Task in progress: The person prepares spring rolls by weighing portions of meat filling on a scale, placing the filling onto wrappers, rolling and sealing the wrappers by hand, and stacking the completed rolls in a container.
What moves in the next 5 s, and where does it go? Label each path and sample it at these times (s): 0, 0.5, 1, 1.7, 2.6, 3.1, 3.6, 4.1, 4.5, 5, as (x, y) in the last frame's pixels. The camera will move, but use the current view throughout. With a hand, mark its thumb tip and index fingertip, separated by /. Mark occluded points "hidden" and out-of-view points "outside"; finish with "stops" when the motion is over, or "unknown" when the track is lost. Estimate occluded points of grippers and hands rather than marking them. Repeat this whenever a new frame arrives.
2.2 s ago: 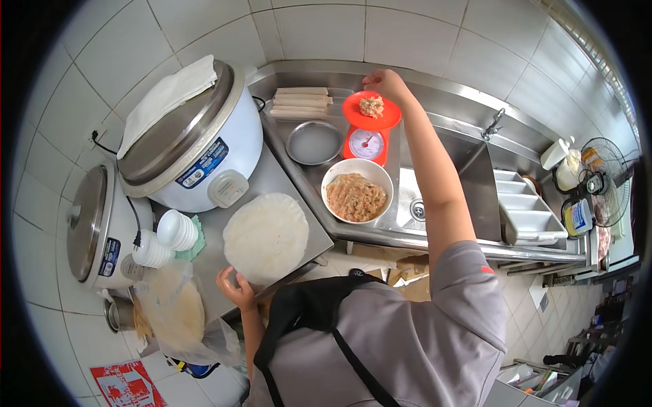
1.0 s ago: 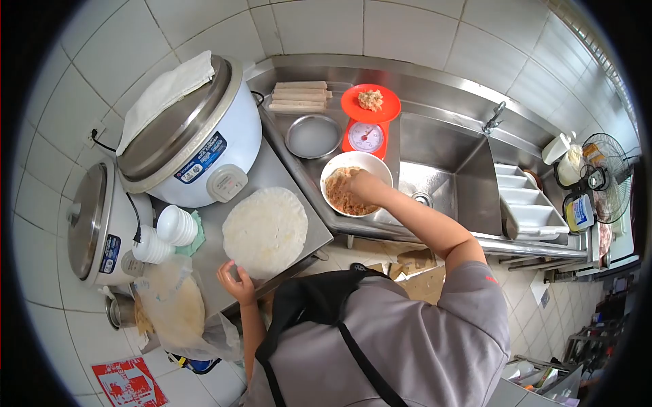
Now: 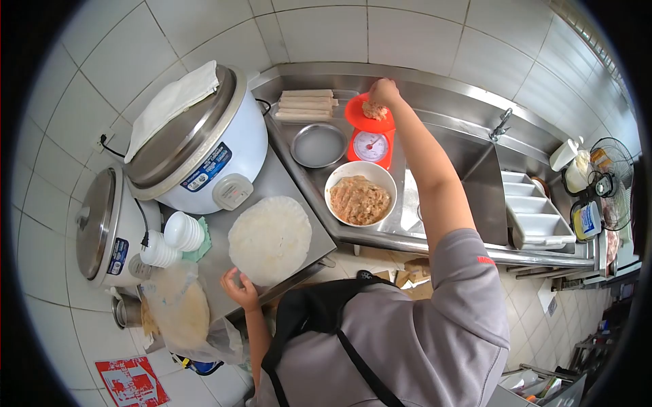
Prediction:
portion of minced meat filling: (374, 111) (374, 111) (370, 118) (255, 253) (260, 247) (251, 260) (249, 263) (260, 254) (269, 243) (276, 235)
left hand: (241, 275)/(235, 271) (241, 275)/(236, 270) (240, 276)/(233, 271) (248, 252)/(246, 245) (273, 254)/(264, 237) (257, 261)/(253, 251) (254, 266)/(249, 258) (269, 255)/(262, 245) (278, 245)/(270, 237) (284, 237)/(279, 231)
right hand: (372, 92)/(374, 90) (367, 90)/(368, 90) (361, 114)/(366, 116) (269, 247)/(256, 244) (279, 247)/(270, 236) (265, 259)/(260, 251) (261, 260)/(258, 254) (277, 253)/(269, 243) (285, 246)/(276, 233) (294, 235)/(283, 224)

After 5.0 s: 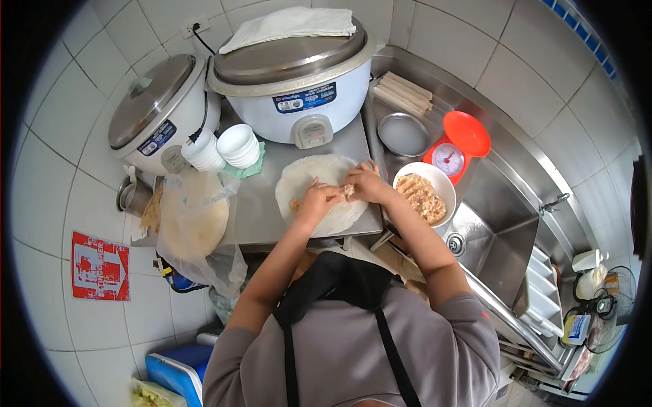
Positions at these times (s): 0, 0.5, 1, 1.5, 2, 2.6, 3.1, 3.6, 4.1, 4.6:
portion of minced meat filling: (343, 191) (345, 192) (338, 195) (321, 202) (308, 203) (318, 204) (335, 199) (327, 200) stops
left hand: (342, 197)/(340, 190) (357, 197)/(350, 185) (340, 206)/(333, 196) (321, 211)/(314, 198) (303, 217)/(301, 200) (316, 211)/(313, 197) (337, 205)/(333, 191) (353, 200)/(350, 186) (317, 232)/(316, 223) (318, 228)/(315, 225)
right hand: (350, 201)/(345, 186) (360, 197)/(354, 184) (351, 199)/(346, 189) (329, 204)/(329, 197) (308, 217)/(304, 205) (326, 212)/(321, 198) (345, 208)/(340, 192) (357, 202)/(355, 189) (361, 200)/(359, 187) (363, 199)/(358, 187)

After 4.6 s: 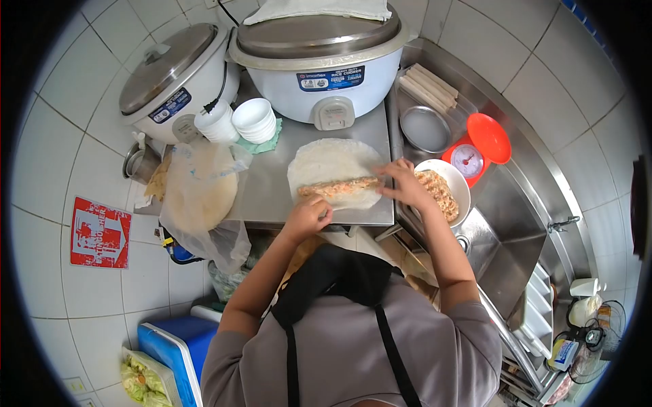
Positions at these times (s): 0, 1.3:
portion of minced meat filling: (339, 187) (357, 173)
left hand: (329, 213)/(326, 210) (321, 155)/(319, 155)
right hand: (378, 190)/(375, 177) (314, 188)/(312, 176)

